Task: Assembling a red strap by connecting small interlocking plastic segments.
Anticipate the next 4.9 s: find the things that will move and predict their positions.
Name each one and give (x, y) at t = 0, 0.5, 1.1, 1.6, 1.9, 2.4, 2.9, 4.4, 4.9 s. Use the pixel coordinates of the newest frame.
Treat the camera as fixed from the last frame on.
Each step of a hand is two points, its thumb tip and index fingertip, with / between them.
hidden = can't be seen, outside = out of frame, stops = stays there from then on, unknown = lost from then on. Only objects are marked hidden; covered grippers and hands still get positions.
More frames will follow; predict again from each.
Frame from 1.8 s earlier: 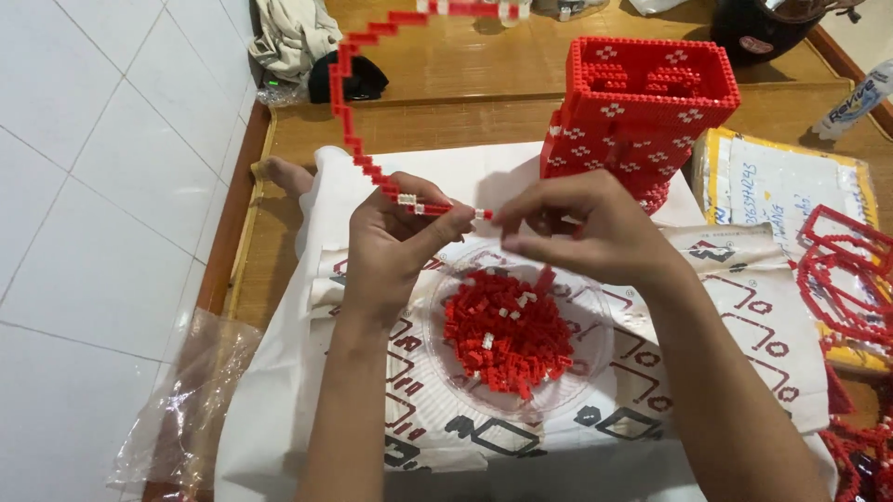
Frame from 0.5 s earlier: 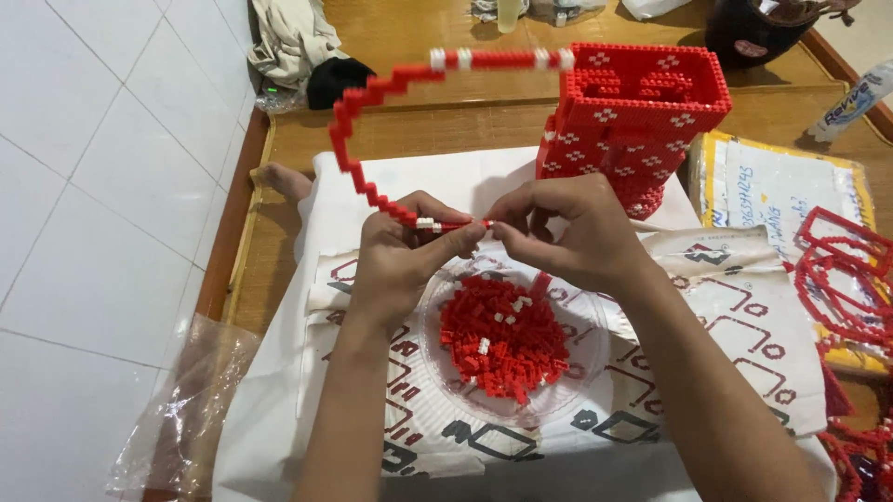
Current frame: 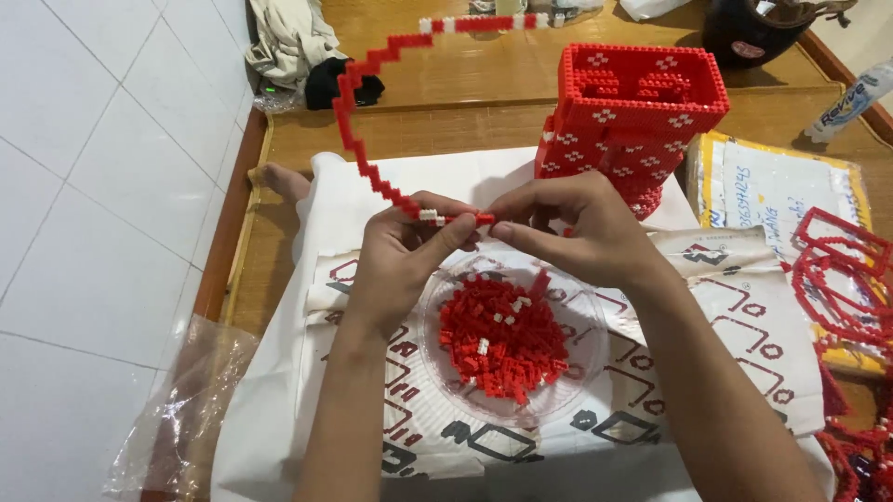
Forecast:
red and white brick strap: (347, 81) (367, 88) (350, 93) (403, 102) (352, 84) (382, 112) (366, 108) (406, 156) (377, 150)
left hand: (475, 221)/(478, 212) (481, 228)/(476, 221) (469, 218)/(483, 201) (477, 238)/(480, 231) (458, 219)/(464, 215) (473, 229)/(471, 224) (470, 222)/(468, 218) (486, 228)/(482, 224) (490, 245)/(493, 223)
right hand: (495, 234)/(483, 221) (494, 226)/(490, 217) (486, 227)/(472, 206) (498, 236)/(486, 233) (496, 274)/(487, 254) (492, 232)/(487, 227) (490, 245)/(475, 234) (500, 227)/(490, 222) (514, 281)/(509, 266)

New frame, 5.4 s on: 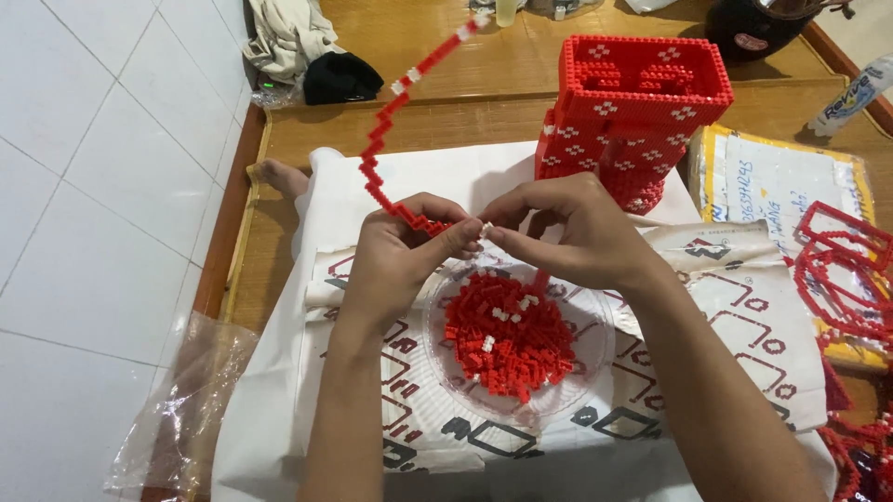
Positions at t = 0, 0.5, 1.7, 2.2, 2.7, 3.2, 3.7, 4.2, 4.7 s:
red and white brick strap: (378, 132) (393, 150) (375, 144) (356, 126) (398, 120) (390, 119) (429, 140) (384, 118) (411, 136)
left hand: (481, 224)/(473, 223) (501, 256)/(496, 241) (491, 248)/(491, 229) (476, 219)/(467, 208) (478, 223)/(472, 216) (476, 223)/(469, 215) (491, 222)/(479, 216) (473, 211)/(466, 205) (481, 223)/(472, 213)
right hand: (486, 240)/(475, 223) (498, 221)/(489, 209) (491, 234)/(490, 233) (498, 246)/(493, 247) (499, 221)/(484, 215) (496, 212)/(484, 206) (503, 217)/(493, 222) (506, 264)/(501, 252) (492, 222)/(483, 207)

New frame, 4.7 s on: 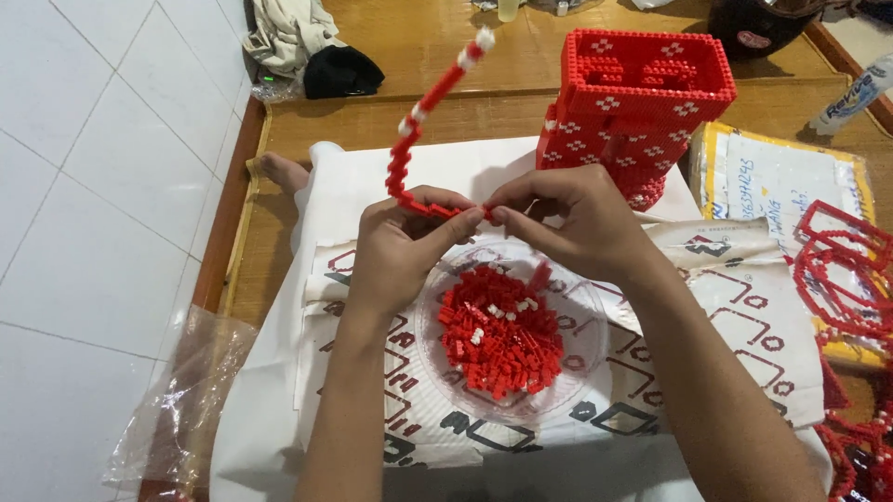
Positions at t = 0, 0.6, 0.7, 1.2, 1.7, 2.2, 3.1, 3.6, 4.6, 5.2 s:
red and white brick strap: (412, 128) (405, 106) (402, 106) (422, 124) (377, 116) (381, 156) (417, 129) (420, 120) (437, 132) (418, 120)
left hand: (481, 216)/(472, 206) (475, 213)/(473, 210) (475, 212)/(471, 208) (488, 222)/(474, 213) (474, 213)/(467, 205) (490, 230)/(476, 213) (479, 211)/(458, 209) (478, 211)/(461, 211) (495, 236)/(487, 227) (483, 214)/(476, 198)
right hand: (492, 215)/(483, 201) (502, 258)/(491, 245) (501, 238)/(487, 213) (502, 218)/(492, 218) (502, 230)/(499, 221) (496, 212)/(484, 208) (491, 224)/(480, 213) (498, 244)/(496, 232) (503, 223)/(497, 215) (491, 216)/(479, 208)

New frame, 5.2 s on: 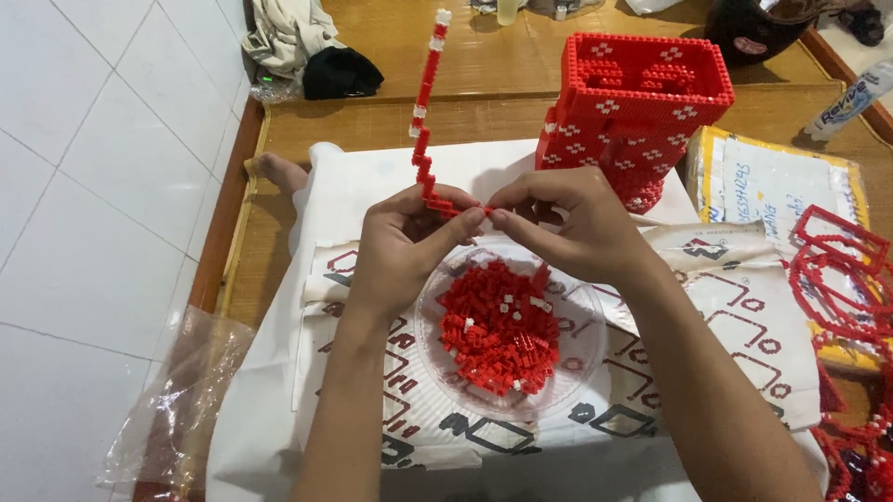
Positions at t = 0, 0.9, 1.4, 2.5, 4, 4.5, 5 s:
red and white brick strap: (420, 123) (403, 155) (373, 175) (415, 170) (473, 192) (417, 195) (415, 174)
left hand: (484, 216)/(477, 201) (480, 224)/(476, 214) (478, 222)/(471, 211) (483, 221)/(476, 213) (477, 221)/(468, 225) (482, 229)/(497, 217) (476, 211)/(473, 187)
right hand: (492, 218)/(480, 210) (502, 210)/(499, 204) (500, 215)/(504, 211) (496, 229)/(490, 230) (486, 247)/(471, 247) (510, 247)/(511, 243) (486, 213)/(479, 209)

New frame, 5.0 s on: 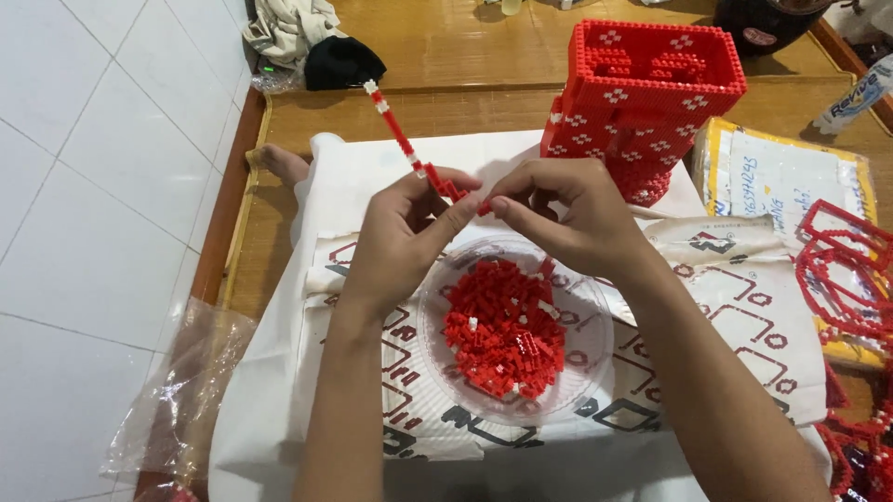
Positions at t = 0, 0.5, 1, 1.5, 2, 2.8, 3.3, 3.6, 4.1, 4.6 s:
red and white brick strap: (417, 165) (411, 185) (409, 180) (424, 181) (428, 199) (421, 197) (427, 208) (451, 225) (430, 200) (431, 207)
left hand: (480, 203)/(477, 178) (477, 208)/(473, 197) (475, 211)/(467, 195) (486, 214)/(479, 210) (486, 224)/(482, 213) (483, 209)/(476, 200) (479, 212)/(472, 203) (509, 247)/(509, 233) (465, 191)/(473, 196) (478, 205)/(466, 207)
right hand: (490, 205)/(482, 200) (497, 197)/(492, 196) (498, 205)/(496, 201) (492, 218)/(482, 217) (498, 228)/(487, 219) (493, 219)/(483, 218) (507, 210)/(499, 211) (510, 197)/(507, 192) (494, 217)/(487, 211) (493, 212)/(482, 210)

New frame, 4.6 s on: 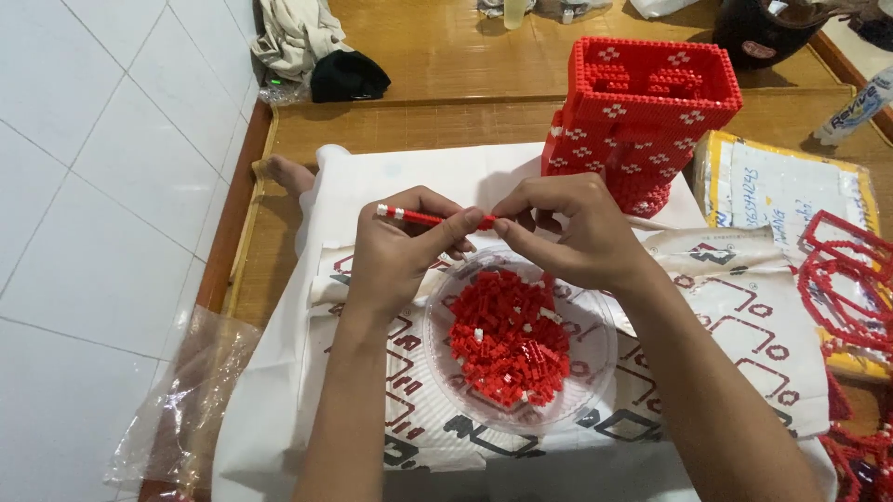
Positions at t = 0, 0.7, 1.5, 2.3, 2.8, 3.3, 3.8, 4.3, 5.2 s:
red and white brick strap: (434, 219) (434, 216) (444, 214) (464, 231) (459, 229) (461, 226) stops
left hand: (480, 217)/(468, 219) (486, 212)/(468, 210) (487, 210)/(477, 205) (496, 237)/(486, 227) (495, 223)/(497, 220) (473, 206)/(487, 216) (498, 222)/(497, 218) (496, 238)/(505, 225) (492, 231)/(497, 222)
right hand: (494, 224)/(484, 222) (492, 230)/(483, 225) (495, 226)/(484, 218) (505, 223)/(500, 219) (503, 210)/(499, 204) (519, 210)/(515, 206) (501, 209)/(496, 200) (511, 197)/(508, 190) (501, 223)/(493, 208)

